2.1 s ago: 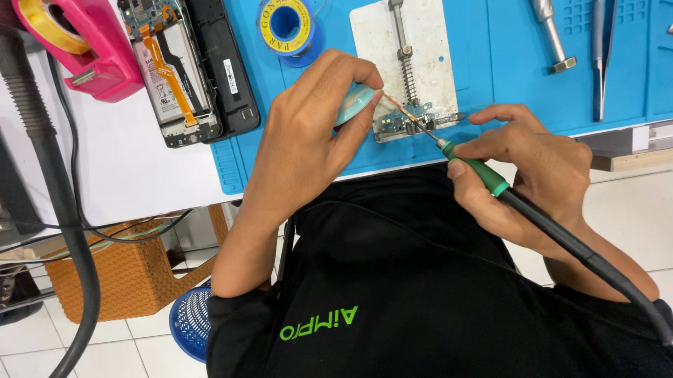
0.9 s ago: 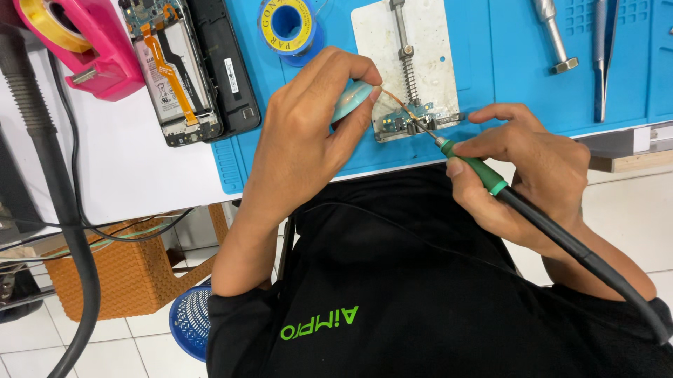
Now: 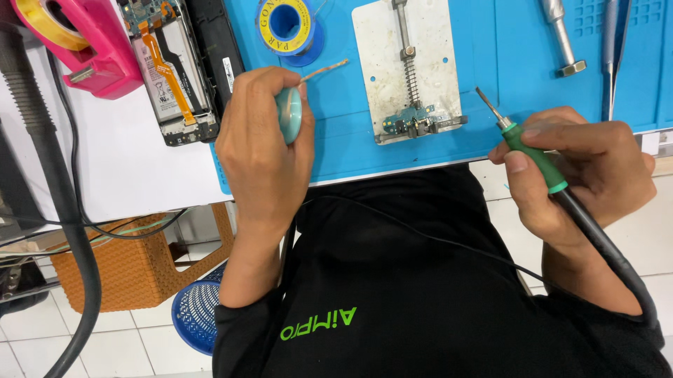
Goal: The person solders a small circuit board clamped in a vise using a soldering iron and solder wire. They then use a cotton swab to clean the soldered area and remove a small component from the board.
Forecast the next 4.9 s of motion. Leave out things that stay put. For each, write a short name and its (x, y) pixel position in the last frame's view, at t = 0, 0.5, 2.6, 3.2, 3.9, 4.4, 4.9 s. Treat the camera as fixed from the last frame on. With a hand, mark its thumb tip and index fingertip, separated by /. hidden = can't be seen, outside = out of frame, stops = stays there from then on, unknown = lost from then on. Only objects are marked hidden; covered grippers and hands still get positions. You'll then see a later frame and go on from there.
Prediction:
small round desoldering wick spool: (289, 113) (297, 92) (274, 96) stops
desk drawer with wooden front: (648, 168) (648, 168) (648, 168) (648, 168) (648, 168) (648, 168) outside
left hand: (294, 87)/(293, 86) (325, 78)/(291, 71) unknown
right hand: (506, 152)/(535, 138) (510, 146)/(537, 135) (432, 176)/(458, 140) (444, 184)/(469, 147) (484, 172)/(517, 145) outside outside/(668, 181)

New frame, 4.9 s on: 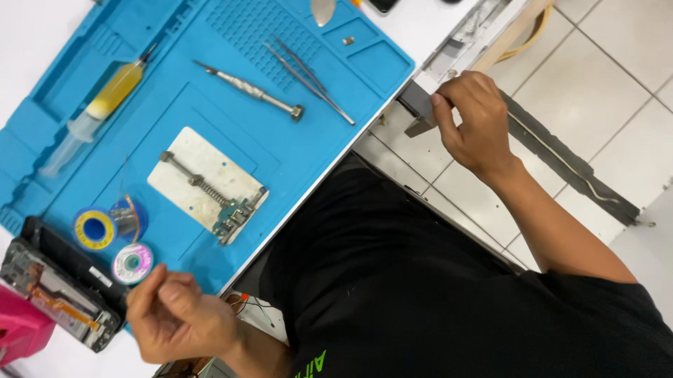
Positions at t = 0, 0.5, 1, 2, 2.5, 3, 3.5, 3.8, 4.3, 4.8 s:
desk drawer with wooden front: (478, 53) (318, 210) stops
white cotton wad: hidden hidden hidden hidden hidden (511, 88) (320, 171) (265, 216) (271, 231) (231, 257)
left hand: (165, 282)/(158, 266) (155, 281)/(154, 268) (164, 272)/(156, 261) (166, 274)/(157, 264) (167, 272)/(157, 264) (181, 277)/(169, 269) (293, 240)/(265, 215) (235, 260)/(216, 246) (247, 258)/(235, 247) (182, 304)/(169, 299)
right hand: (441, 92)/(443, 105) (501, 88)/(482, 47) (523, 76)/(551, 89) (519, 119)/(512, 120) (509, 118)/(533, 125) (511, 93)/(512, 81) (317, 182)/(308, 177) (269, 225)/(249, 208) (258, 234)/(254, 232) (203, 266)/(212, 262)

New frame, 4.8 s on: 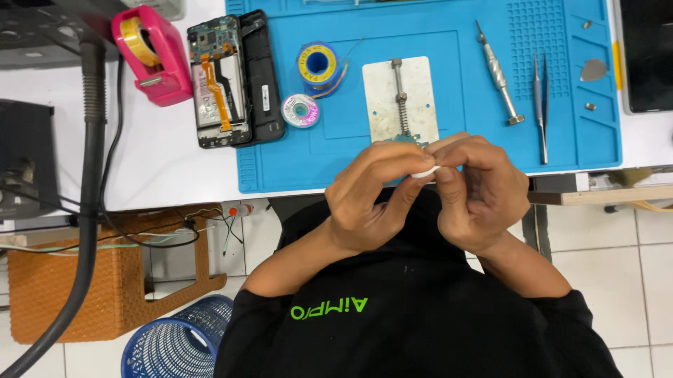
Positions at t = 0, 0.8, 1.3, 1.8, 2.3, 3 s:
white cotton wad: (425, 172) (353, 129) (297, 92) (331, 41) stops
small white cotton piece: hidden (455, 124) (482, 128) (416, 148) (398, 162) (399, 159)
metal tweezers: (542, 108) (542, 108) (542, 108) (542, 108) (537, 92) (456, 170)
left hand: (430, 171)/(433, 159) (347, 140)/(344, 123) (288, 99)/(292, 86) (375, 133)/(376, 102) (398, 165)/(402, 157) (397, 161)/(398, 155)
right hand: (438, 160)/(437, 163) (460, 119)/(450, 120) (483, 121)/(477, 122) (422, 143)/(421, 141) (529, 104)/(536, 102) (454, 179)/(452, 153)

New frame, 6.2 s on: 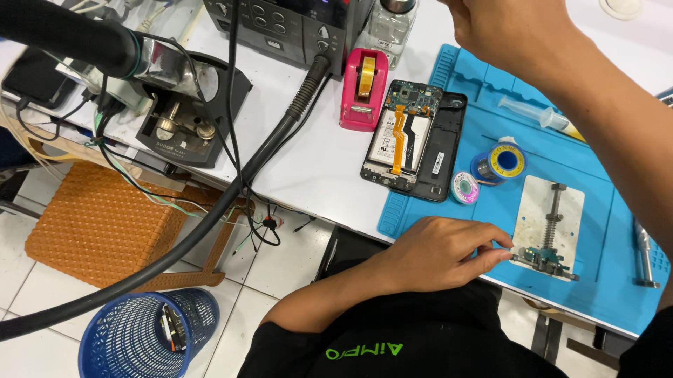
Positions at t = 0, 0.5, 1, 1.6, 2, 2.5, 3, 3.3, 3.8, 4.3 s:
left hand: (505, 259)/(507, 247) (508, 260)/(509, 249) (510, 262)/(512, 253) (520, 239)/(520, 235) stops

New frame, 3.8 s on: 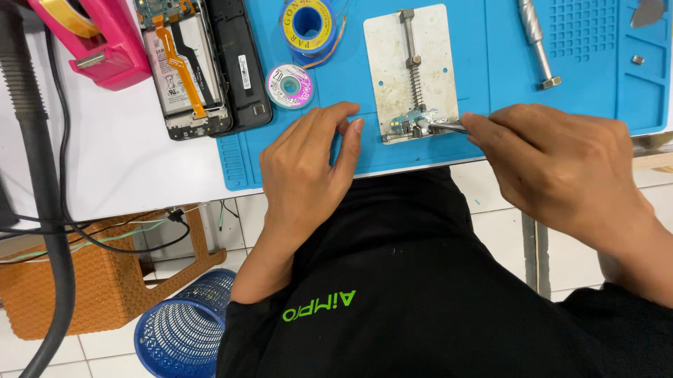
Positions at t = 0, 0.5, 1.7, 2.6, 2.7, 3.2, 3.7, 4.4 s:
left hand: (354, 117)/(356, 110) (355, 116)/(356, 110) (354, 117)/(357, 110) (392, 135)/(383, 118) (395, 135)/(385, 121) (379, 129)/(382, 118) stops

